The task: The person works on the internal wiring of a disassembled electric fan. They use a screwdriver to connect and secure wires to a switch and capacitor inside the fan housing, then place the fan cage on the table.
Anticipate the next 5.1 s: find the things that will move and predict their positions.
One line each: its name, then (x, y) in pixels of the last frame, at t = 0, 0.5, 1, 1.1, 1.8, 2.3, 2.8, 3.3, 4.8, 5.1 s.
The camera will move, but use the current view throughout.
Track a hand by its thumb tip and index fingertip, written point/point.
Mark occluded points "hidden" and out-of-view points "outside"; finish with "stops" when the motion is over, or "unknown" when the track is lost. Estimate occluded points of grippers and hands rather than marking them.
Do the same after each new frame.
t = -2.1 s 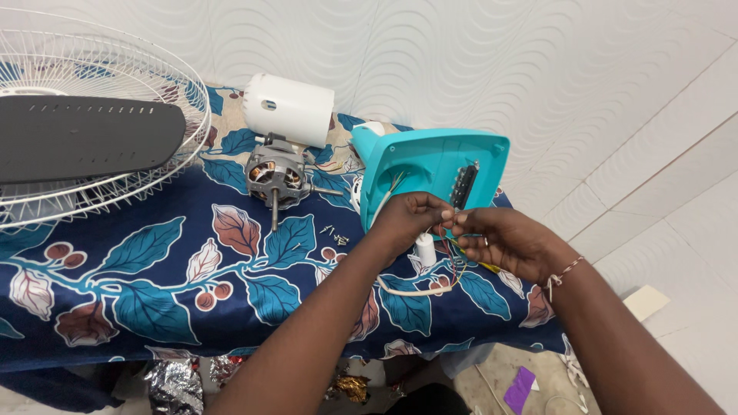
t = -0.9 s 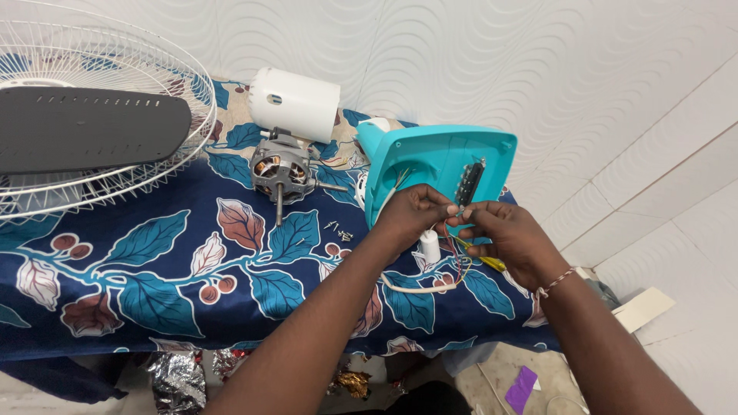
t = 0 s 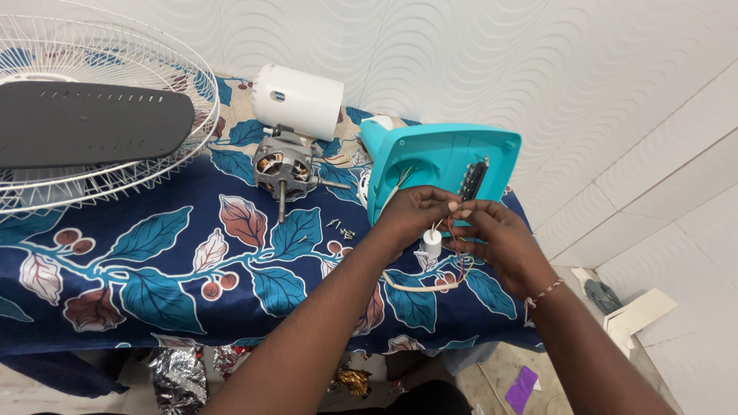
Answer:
right hand: (465, 211)/(458, 212) (457, 222)/(463, 212) (460, 222)/(470, 215) (462, 220)/(468, 215) (467, 221)/(467, 224) (466, 220)/(466, 222) (461, 220)/(461, 220) (457, 224)/(457, 216) (472, 212)/(462, 214) (467, 215)/(458, 219)

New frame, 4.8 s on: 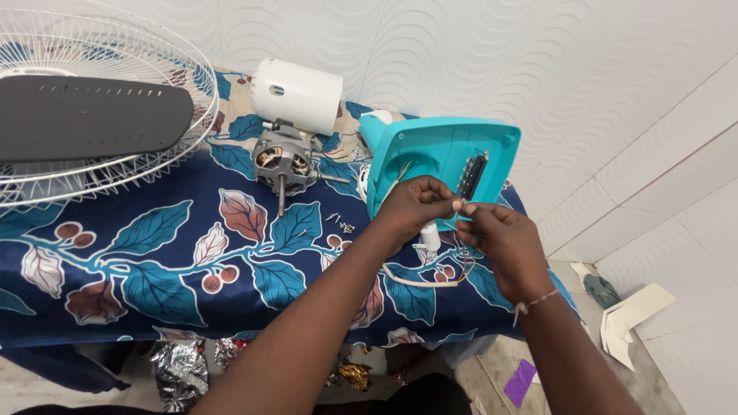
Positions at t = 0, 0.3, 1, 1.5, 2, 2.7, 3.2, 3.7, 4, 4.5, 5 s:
white cylindrical capacitor: (430, 236) (429, 237) (428, 238) (428, 236) (428, 237) (431, 236) (434, 234) (436, 234) (432, 236) (453, 217) (453, 197)
left hand: (456, 205)/(449, 197) (454, 205)/(444, 199) (454, 206)/(444, 200) (454, 205)/(441, 199) (456, 209)/(441, 203) (462, 206)/(451, 200) (455, 195)/(452, 196) (416, 240)/(417, 229) (404, 244)/(411, 245) (440, 212)/(436, 210) (448, 182)/(445, 181)
right hand: (470, 208)/(460, 210) (465, 210)/(456, 215) (458, 215)/(462, 205) (474, 207)/(457, 220) (467, 212)/(464, 216) (476, 216)/(470, 210) (504, 227)/(503, 215) (513, 226)/(508, 216) (504, 230)/(502, 220) (500, 235)/(501, 225) (459, 213)/(476, 197)

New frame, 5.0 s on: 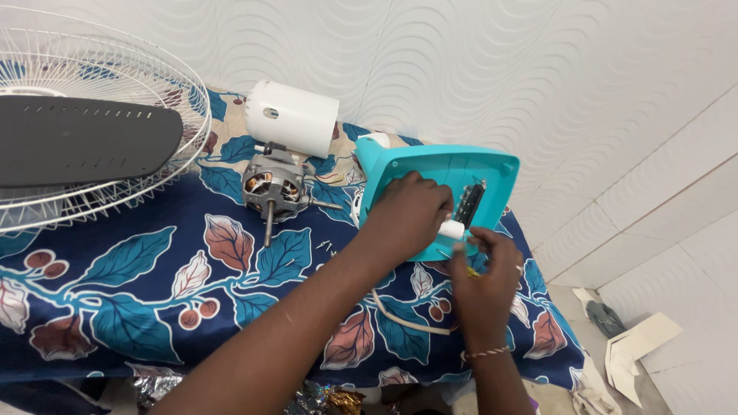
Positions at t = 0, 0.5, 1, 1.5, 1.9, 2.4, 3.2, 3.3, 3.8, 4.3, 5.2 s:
white cylindrical capacitor: (451, 229) (444, 218) (437, 209) (437, 210) (439, 205) (435, 211) (421, 204) (431, 210) stops
small metal screw: hidden hidden hidden hidden hidden hidden (424, 189) (444, 188) (436, 199) stops
left hand: (445, 215)/(442, 213) (439, 210)/(441, 191) (440, 201)/(430, 184) (434, 202)/(435, 190) (432, 204)/(433, 185) (435, 200)/(435, 186) (429, 200)/(431, 182) (430, 201)/(426, 178) (430, 202)/(430, 187) (430, 201)/(427, 188) (430, 207)/(438, 186)
right hand: (456, 247)/(474, 231) (434, 228)/(445, 207) (434, 219)/(441, 201) (440, 215)/(457, 186) (336, 229)/(327, 218) (324, 251)/(318, 242) (426, 199)/(434, 196) (448, 193)/(453, 190) (442, 202)/(445, 201) (438, 199)/(438, 196) (438, 199)/(439, 192)

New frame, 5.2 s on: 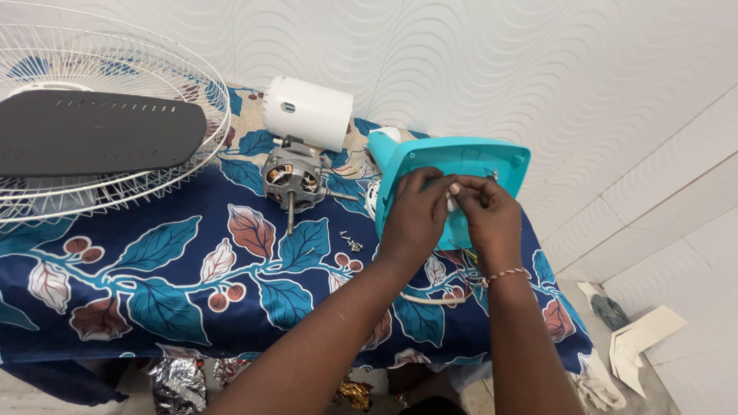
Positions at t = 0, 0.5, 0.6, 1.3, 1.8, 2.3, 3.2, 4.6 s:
yellow-handled screwdriver: (474, 258) (474, 258) (474, 258) (490, 270) (543, 263) (489, 243) (483, 237) (477, 242)
right hand: (453, 189)/(454, 182) (456, 198)/(461, 192) (477, 199)/(478, 193) (486, 271)/(491, 265) (539, 266)/(547, 263) (475, 249)/(490, 236) (471, 242)/(484, 230) (469, 242)/(475, 228)

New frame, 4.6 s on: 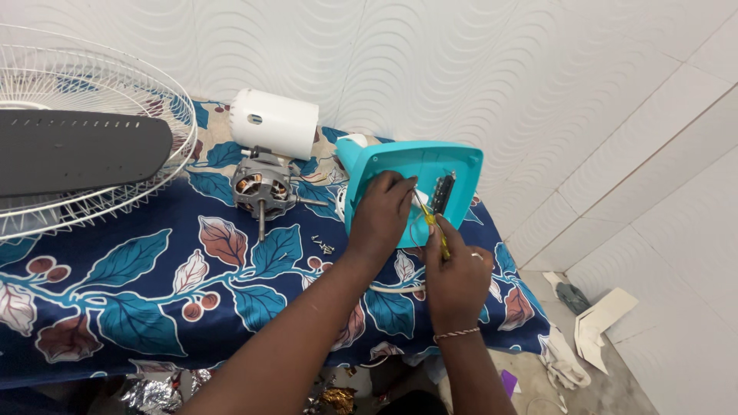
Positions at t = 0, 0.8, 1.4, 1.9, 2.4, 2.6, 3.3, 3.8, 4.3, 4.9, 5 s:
white cylindrical capacitor: (420, 198) (454, 230) (442, 253) stops
yellow-handled screwdriver: (436, 231) (442, 244) (436, 232) (440, 235) (446, 237) (441, 229) (436, 237) (429, 228) stops
teal plastic fan base: (412, 189) (425, 196) (425, 198) (425, 202) (428, 200) (426, 196) (420, 198) stops
left hand: (413, 193)/(416, 179) (411, 197)/(414, 194) (415, 204)/(414, 195) (418, 202)/(412, 204) (413, 187)/(410, 194) (410, 185)/(409, 191) (404, 181)/(406, 187) (406, 180)/(407, 186) (404, 184)/(405, 190) (406, 180)/(406, 186) (406, 179)/(405, 186)
right hand: (432, 232)/(438, 220) (428, 239)/(440, 219) (444, 227)/(418, 236) (448, 225)/(425, 239) (437, 223)/(443, 229) (442, 226)/(429, 232) (430, 234)/(439, 234) (425, 225)/(429, 223) (432, 214)/(410, 217) (430, 212)/(432, 214) (437, 217)/(424, 221)

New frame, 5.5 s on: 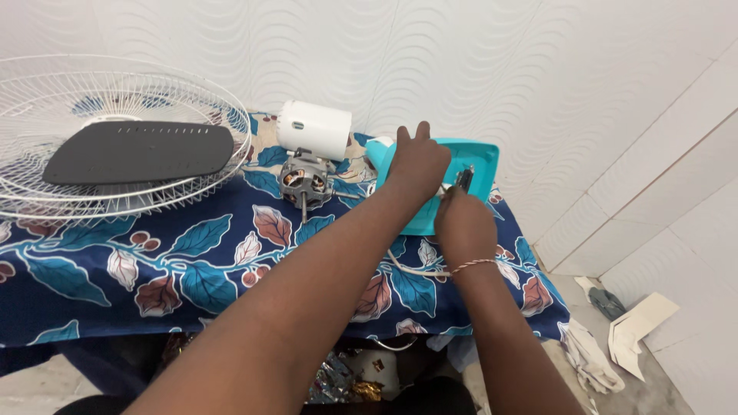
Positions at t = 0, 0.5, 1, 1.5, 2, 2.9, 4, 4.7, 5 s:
yellow-handled screwdriver: (445, 201) (443, 202) (446, 190) (452, 209) (445, 188) (449, 187) (484, 224) (477, 204) (477, 204)
white cable with coloured wires: (412, 271) (412, 271) (412, 271) (412, 271) (412, 271) (412, 271) (412, 271) (436, 261) (445, 256)
left hand: (432, 170)/(430, 169) (431, 162)/(427, 167) (436, 157)/(445, 158) (434, 167)/(430, 172) (431, 167)/(426, 172) (432, 170)/(430, 175) (468, 211)/(468, 205) (461, 231)/(467, 221) (459, 227)/(471, 216)
right hand: (446, 195)/(451, 201) (448, 199)/(434, 196) (446, 188)/(453, 192) (455, 191)/(450, 198) (446, 186)/(449, 188) (448, 187)/(458, 186) (486, 229)/(487, 222) (458, 245)/(465, 231) (459, 243)/(465, 224)

